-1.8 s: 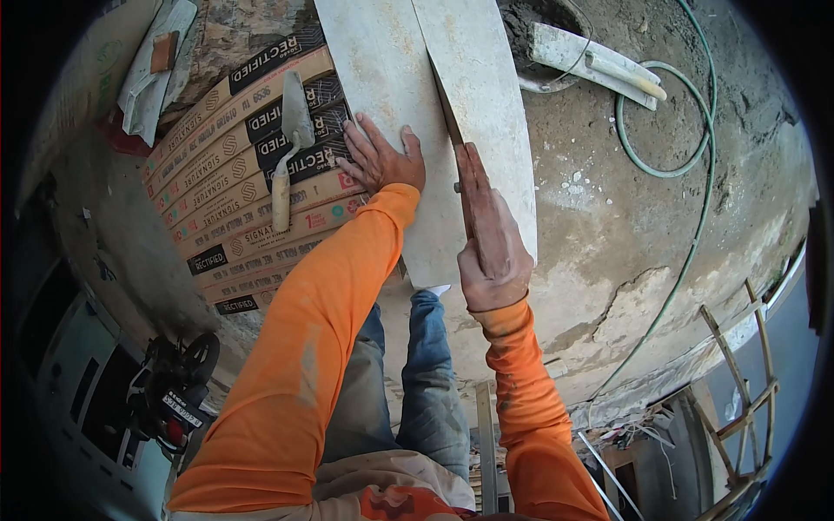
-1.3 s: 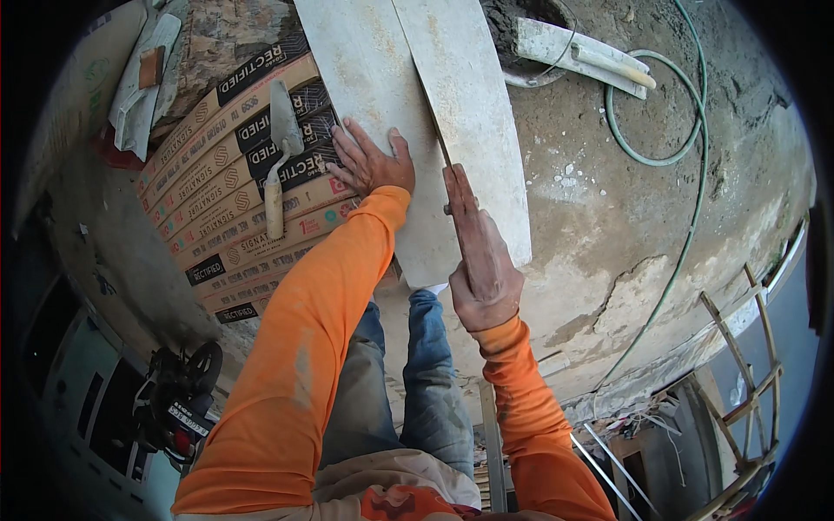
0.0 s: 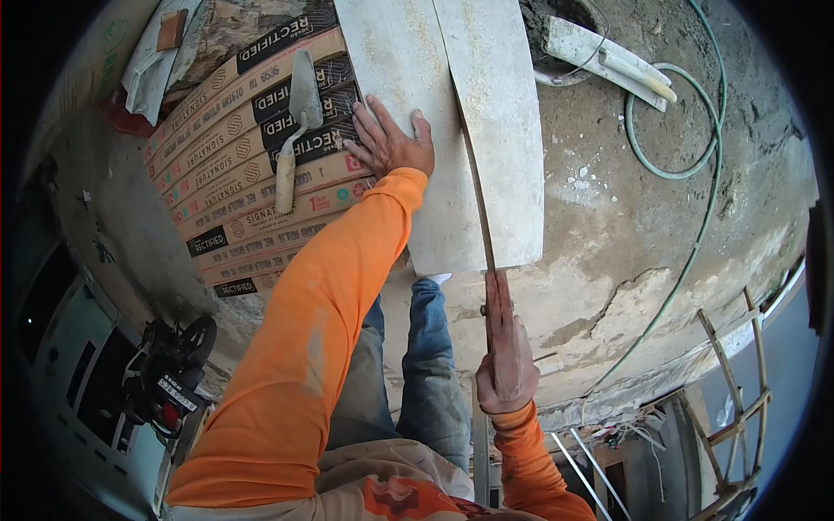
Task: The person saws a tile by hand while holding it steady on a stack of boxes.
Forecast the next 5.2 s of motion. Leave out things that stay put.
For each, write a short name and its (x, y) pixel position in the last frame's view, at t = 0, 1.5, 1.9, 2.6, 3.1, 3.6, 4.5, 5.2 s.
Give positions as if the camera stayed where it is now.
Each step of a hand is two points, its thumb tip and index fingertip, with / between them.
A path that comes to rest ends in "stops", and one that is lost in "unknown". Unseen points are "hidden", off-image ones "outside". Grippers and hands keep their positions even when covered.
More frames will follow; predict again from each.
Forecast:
hand saw with wooden handle: (494, 267) (489, 275) (492, 150) (488, 259) (487, 236) (485, 188) (500, 186) (498, 204)
large white tile: (453, 102) (447, 101) (467, 100) (448, 98) (446, 91) (456, 93) (468, 103) (471, 110)
left hand: (422, 114)/(372, 95) (417, 113)/(366, 95) (437, 110)/(386, 90) (423, 110)/(373, 91) (427, 114)/(377, 96) (424, 109)/(373, 90) (446, 145)/(400, 125) (440, 144)/(392, 124)
right hand: (499, 352)/(502, 289) (485, 337)/(499, 282) (493, 254)/(509, 203) (494, 336)/(503, 277) (498, 327)/(510, 273) (483, 272)/(496, 220) (504, 282)/(518, 239) (494, 299)/(509, 247)

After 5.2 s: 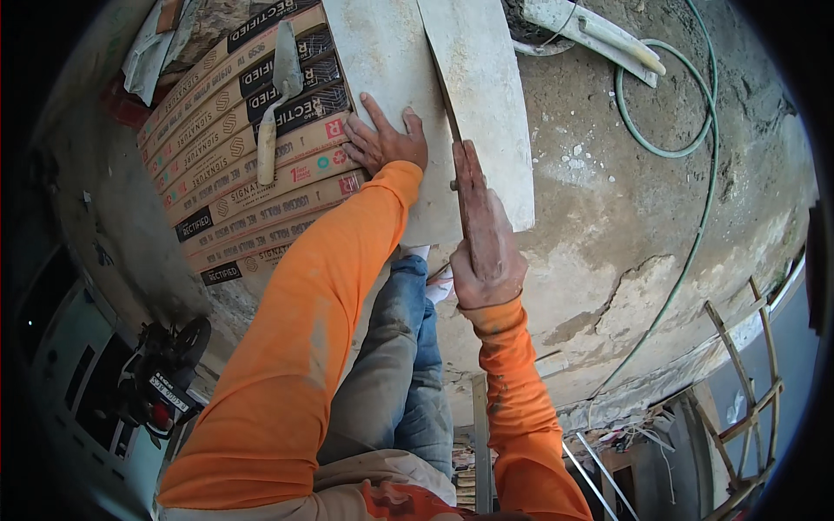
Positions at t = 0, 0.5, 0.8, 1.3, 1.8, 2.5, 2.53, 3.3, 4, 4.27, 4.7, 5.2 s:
hand saw with wooden handle: (463, 150) (464, 140) (473, 249) (481, 277) (487, 285) (459, 146) (460, 146) (493, 311) (474, 186) (474, 268) (473, 186) (469, 171)
large white tile: (437, 76) (435, 70) (413, 71) (416, 68) (423, 69) (434, 74) (434, 74) (427, 75) (430, 73) (415, 79) (432, 78) (434, 80)
right hand: (468, 256)/(480, 195) (469, 253)/(482, 199) (487, 335)/(492, 263) (492, 367)/(495, 293) (491, 369)/(494, 302) (475, 250)/(484, 201) (477, 256)/(486, 207) (497, 397)/(501, 324) (492, 285)/(502, 225) (486, 352)/(484, 284) (482, 290)/(486, 231) (481, 284)/(488, 231)

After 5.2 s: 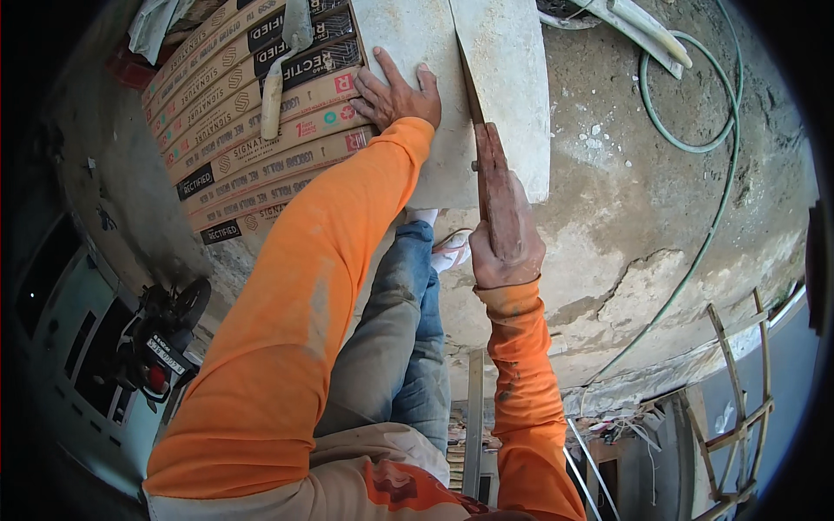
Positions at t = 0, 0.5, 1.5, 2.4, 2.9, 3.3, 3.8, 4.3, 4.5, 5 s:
hand saw with wooden handle: (485, 135) (483, 122) (479, 90) (503, 270) (497, 275) (494, 174) (493, 135) (490, 110) (504, 285) (502, 280)
large white tile: (453, 44) (454, 46) (447, 20) (449, 31) (451, 35) (453, 38) (459, 43) (462, 39) (452, 38) (448, 38)
right hand: (489, 256)/(501, 200) (489, 236)/(504, 182) (480, 174)/(506, 120) (503, 345)/(510, 282) (505, 345)/(514, 271) (508, 275)/(519, 219) (499, 234)/(516, 184) (500, 211)/(512, 159) (504, 364)/(514, 295) (510, 359)/(514, 285)

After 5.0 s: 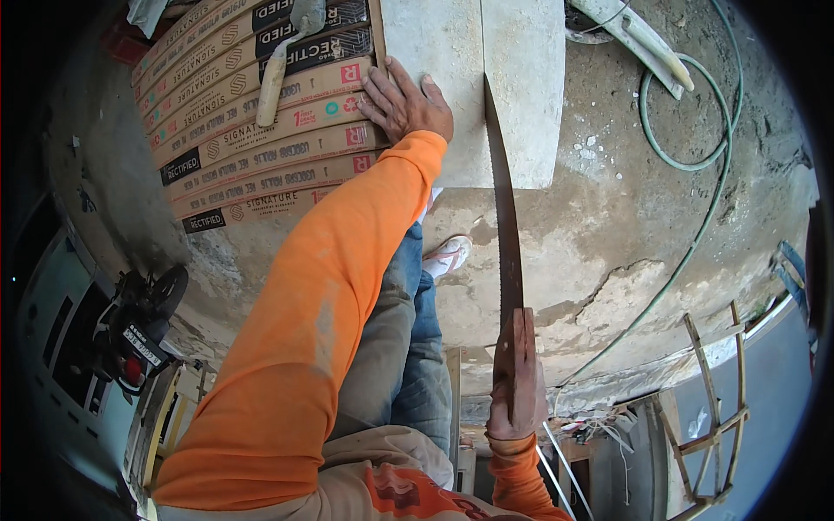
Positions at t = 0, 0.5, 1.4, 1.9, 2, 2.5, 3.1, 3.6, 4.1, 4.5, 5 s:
hand saw with wooden handle: (512, 287) (509, 275) (513, 151) (512, 152) (510, 266) (508, 249) (519, 308) (514, 299) (509, 172) (510, 141) (509, 135)
large white tile: (476, 36) (471, 38) (483, 47) (482, 47) (470, 44) (469, 45) (480, 45) (477, 46) (505, 61) (487, 40) (477, 36)
left hand: (428, 80)/(384, 60) (426, 80)/(384, 61) (439, 82)/(397, 62) (439, 85)/(397, 65) (425, 82)/(382, 63) (431, 82)/(389, 61) (432, 80)/(389, 60) (429, 80)/(386, 60) (442, 88)/(402, 63) stops
right hand: (513, 365)/(524, 293) (507, 339)/(524, 284) (521, 254)/(534, 199) (518, 245)/(533, 190) (515, 344)/(528, 280) (520, 333)/(533, 268) (519, 388)/(533, 323) (516, 372)/(529, 318) (505, 252)/(522, 200) (517, 233)/(532, 173) (509, 216)/(532, 164)

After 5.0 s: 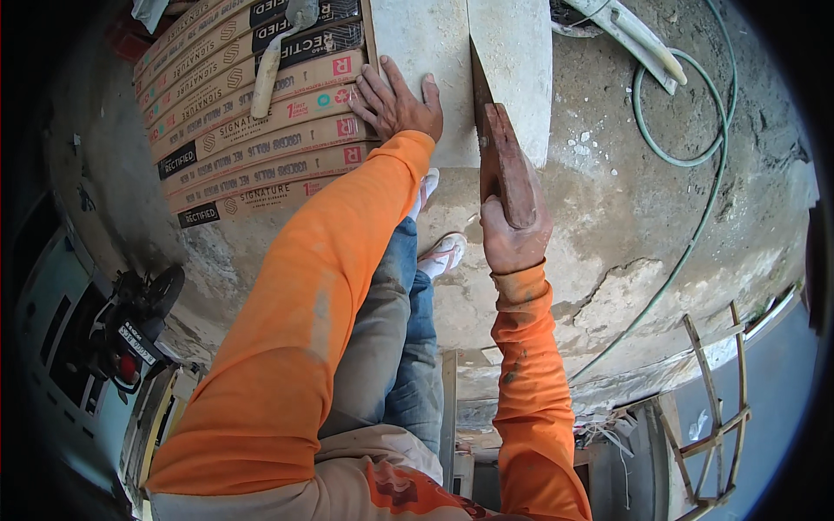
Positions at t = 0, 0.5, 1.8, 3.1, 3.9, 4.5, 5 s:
hand saw with wooden handle: (491, 120) (494, 129) (500, 134) (492, 132) (485, 138) (490, 148) (495, 132)
large white tile: (461, 29) hidden (478, 48) (464, 2) (455, 11) (464, 41) (462, 25)
right hand: (494, 201)/(515, 147) (493, 219)/(514, 168) (507, 237)/(521, 183) (488, 224)/(501, 176) (481, 223)/(497, 180) (473, 229)/(495, 188) (490, 216)/(509, 167)

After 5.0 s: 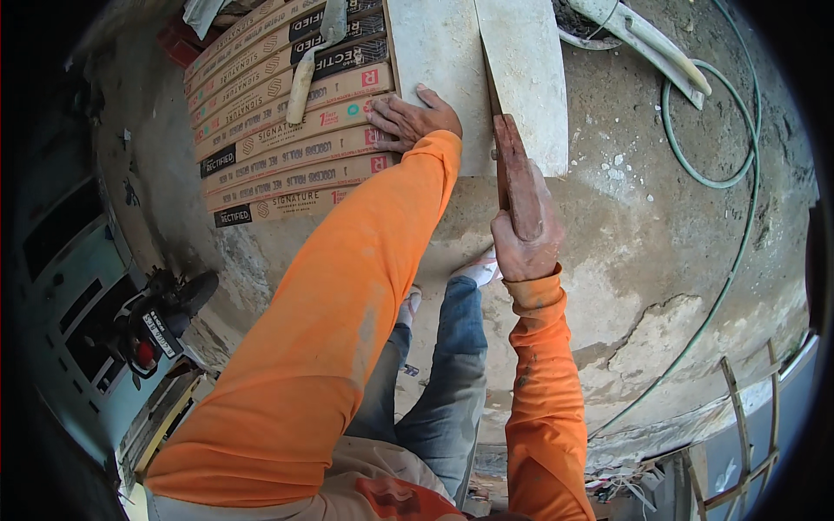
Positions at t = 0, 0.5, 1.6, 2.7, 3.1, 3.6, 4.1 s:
hand saw with wooden handle: (503, 128) (504, 124) (492, 238) (496, 163) (497, 233) (490, 232) (495, 219)
large white tile: (477, 39) (474, 20) (464, 40) (473, 42) (464, 35) stops
left hand: (419, 87)/(387, 97) (435, 28)/(408, 22) (561, 23)/(531, 16) stops
right hand: (503, 218)/(519, 162) (498, 210)/(517, 153) (470, 371)/(500, 303) (458, 251)/(508, 185) (480, 366)/(516, 286) (465, 359)/(504, 280) (480, 336)/(517, 256)

